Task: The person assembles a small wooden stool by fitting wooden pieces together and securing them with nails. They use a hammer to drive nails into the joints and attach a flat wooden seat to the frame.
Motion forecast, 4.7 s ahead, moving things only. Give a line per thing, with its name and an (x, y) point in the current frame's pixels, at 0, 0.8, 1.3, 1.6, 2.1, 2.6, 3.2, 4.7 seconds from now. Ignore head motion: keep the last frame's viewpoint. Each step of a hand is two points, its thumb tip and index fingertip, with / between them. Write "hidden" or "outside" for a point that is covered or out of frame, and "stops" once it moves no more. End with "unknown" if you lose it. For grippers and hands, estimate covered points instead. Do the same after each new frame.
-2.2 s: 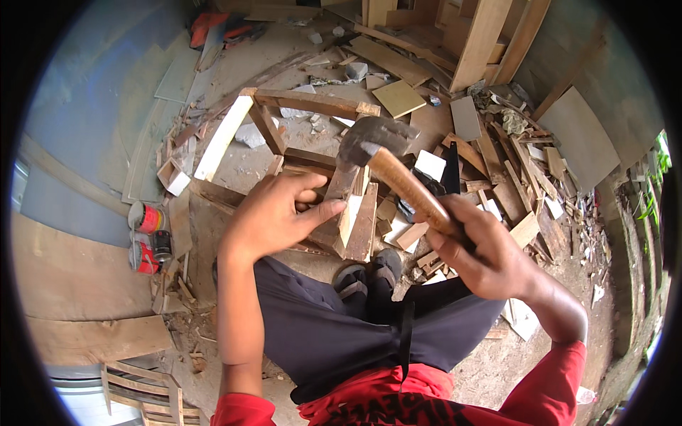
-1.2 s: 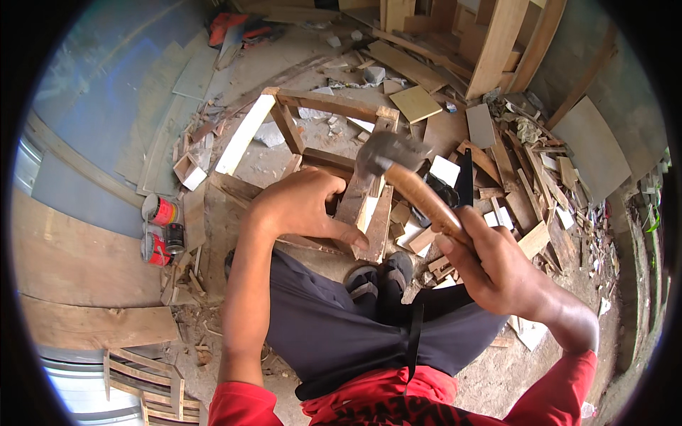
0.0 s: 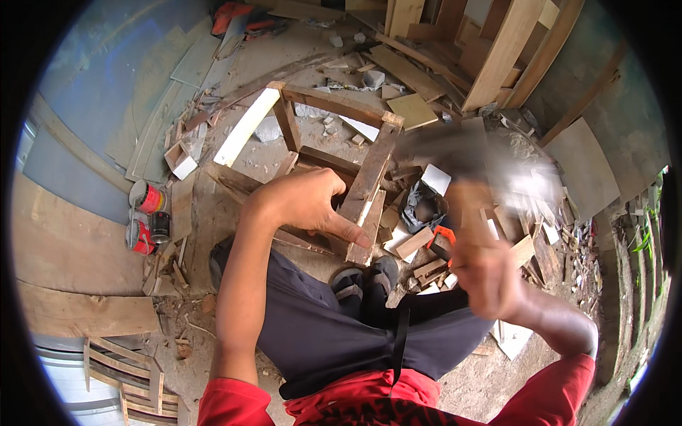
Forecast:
claw hammer with wooden handle: (471, 202) (464, 149) (511, 162) (460, 159) (431, 206) (450, 190) (432, 254) (436, 264)
small wooden stool: (309, 165) (308, 168) (312, 171) (310, 170) (313, 172) (334, 169) (347, 176) (328, 182)
left hand: (365, 249)/(328, 216) (379, 244)/(328, 210) (381, 246)/(327, 212) (382, 243)/(329, 211) (385, 245)/(329, 213) (377, 224)/(328, 204) (401, 167)/(378, 149) (218, 195)/(233, 155)
right hand: (460, 254)/(449, 256) (480, 235)/(455, 217) (490, 241)/(468, 240) (478, 228)/(463, 253) (468, 225)/(462, 251) (467, 229)/(459, 252) (432, 270)/(437, 265) (437, 259)/(424, 249)

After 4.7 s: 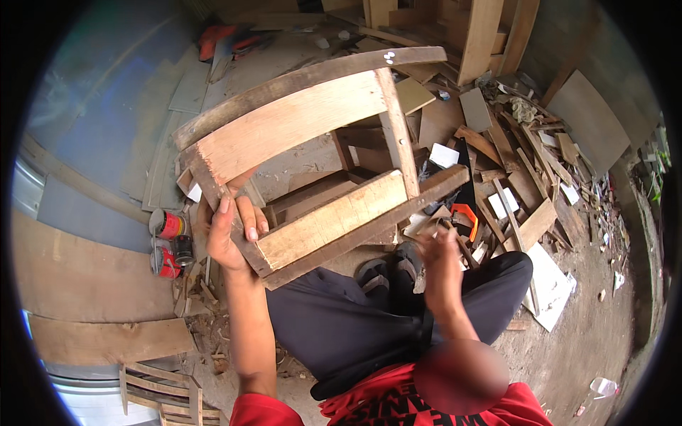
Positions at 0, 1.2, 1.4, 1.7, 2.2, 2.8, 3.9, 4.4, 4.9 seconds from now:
small wooden stool: (320, 170) (358, 161) (334, 173) (338, 182) (336, 187) stops
left hand: (218, 200)/(227, 163) (303, 227)/(316, 208) (305, 233)/(316, 223) (326, 239)/(327, 228) (354, 211)/(363, 233) (358, 213)/(368, 222) (376, 212)/(372, 208) (376, 211)/(373, 204) (354, 212)/(358, 216)
right hand: (450, 232)/(438, 225) (380, 190)/(408, 167) (364, 201)/(390, 178) (365, 221)/(389, 191) (402, 208)/(389, 188) (401, 208)/(389, 187) (401, 204)/(389, 182) (400, 203)/(387, 183) (415, 210)/(399, 195)

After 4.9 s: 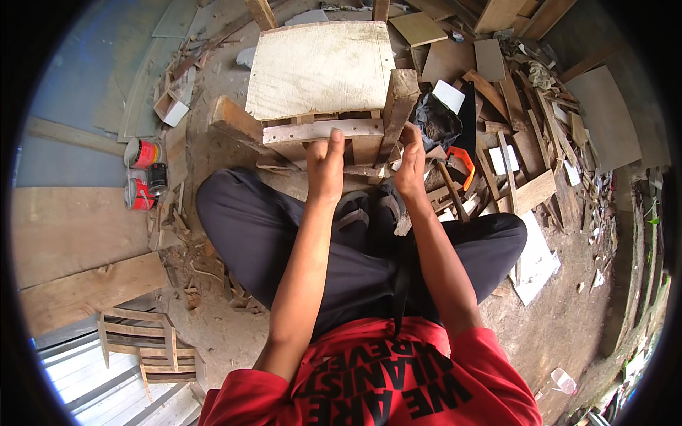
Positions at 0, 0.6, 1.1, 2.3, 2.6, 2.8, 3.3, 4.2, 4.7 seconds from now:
small wooden stool: (320, 104) (319, 104) (328, 90) (327, 89) (319, 93) (320, 98) stops
small metal nail: hidden hidden hidden hidden (421, 120) (423, 154) (410, 191) (360, 119) (374, 132)
left hand: (339, 132)/(344, 138) (341, 163)/(344, 166) (343, 129)/(343, 117) (362, 134)/(357, 125) (336, 121)/(343, 128) (340, 149)/(360, 154) (402, 190)/(413, 186) (355, 126)/(354, 115) (363, 139)/(367, 132)
right hand: (414, 142)/(396, 121) (418, 142)/(415, 153) (433, 146)/(434, 146) (431, 123)/(430, 125) (432, 116)/(424, 117) (444, 148)/(429, 149) (421, 193)/(404, 201) (413, 200)/(430, 181) (410, 199)/(427, 180)

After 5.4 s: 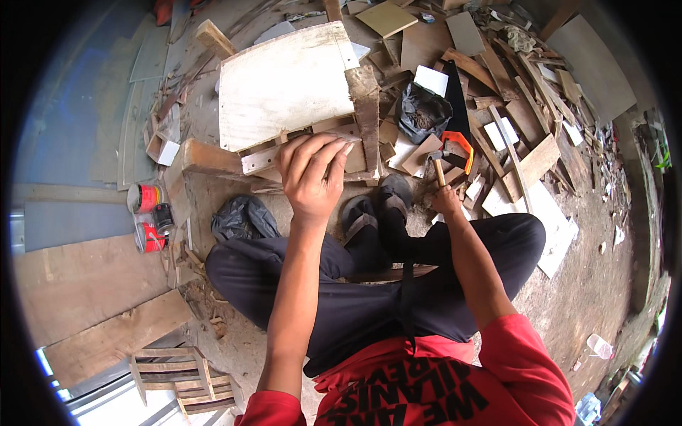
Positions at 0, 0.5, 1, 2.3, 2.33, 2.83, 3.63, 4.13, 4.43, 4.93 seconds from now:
claw hammer with wooden handle: (439, 173) (438, 174) (439, 173) (488, 117) (506, 115) (438, 171) (401, 138) (398, 142) (413, 122) (396, 148)
small metal nail: (355, 141) (333, 132) (337, 132) (328, 141) (332, 138) (336, 133) (338, 136) stops
left hand: (347, 147)/(344, 142) (326, 137)/(321, 131) (332, 137)/(325, 131) (330, 148)/(327, 145) (331, 148)/(328, 145) (332, 142)/(331, 136) (336, 141)/(311, 119) (339, 144)/(308, 117) (337, 144)/(307, 118) (338, 155)/(336, 142)
right hand: (433, 196)/(444, 190) (432, 196)/(439, 192) (436, 194)/(440, 188) (482, 149)/(464, 142) (503, 154)/(477, 137) (451, 243)/(428, 233) (430, 212)/(417, 209) (432, 214)/(427, 209) (442, 205)/(433, 199) (433, 222)/(438, 199)

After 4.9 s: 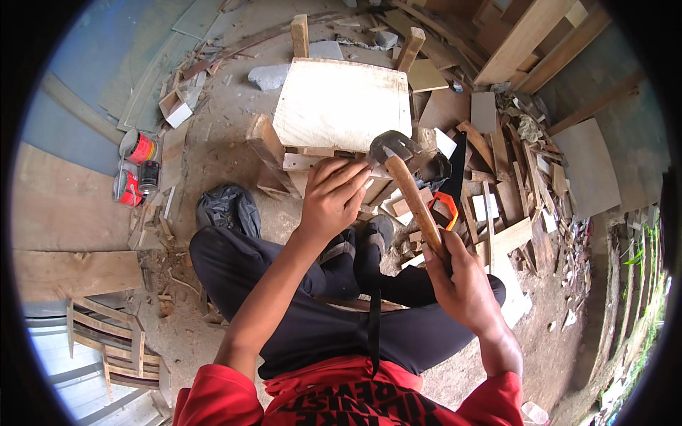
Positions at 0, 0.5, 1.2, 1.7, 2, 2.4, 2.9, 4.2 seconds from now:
claw hammer with wooden handle: (410, 192) (432, 176) (427, 181) (422, 188) (442, 178) (423, 186) (414, 199) (462, 184)
left hand: (363, 181)/(368, 170) (364, 178)/(369, 170) (369, 175)/(370, 167) (370, 175)/(371, 168) (371, 178)/(371, 171) (372, 181)/(370, 170) (368, 182)/(368, 172) (352, 185)/(342, 160)

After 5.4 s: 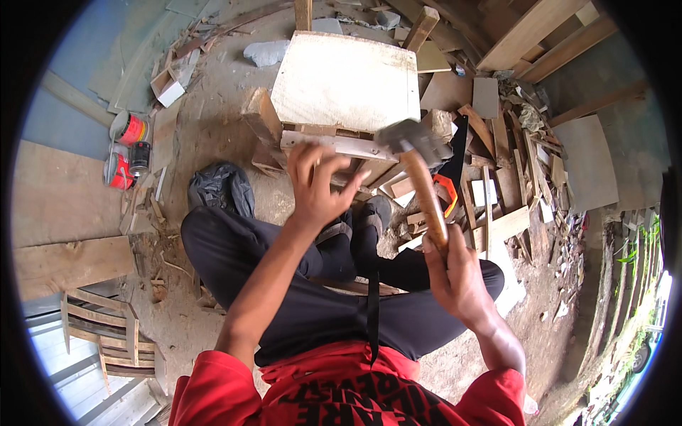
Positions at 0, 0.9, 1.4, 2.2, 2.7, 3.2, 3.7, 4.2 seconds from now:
claw hammer with wooden handle: (421, 183) (431, 176) (429, 175) (422, 185) (413, 192) (430, 176) (448, 179) (416, 193)
left hand: (364, 172)/(345, 160) (363, 182)/(356, 178) stops
right hand: (427, 250)/(440, 240) (435, 247)/(441, 240) (430, 240)/(443, 239) (422, 251)/(435, 239) (418, 249)/(430, 237) (425, 248)/(435, 246) (428, 242)/(437, 241) (417, 248)/(428, 245)

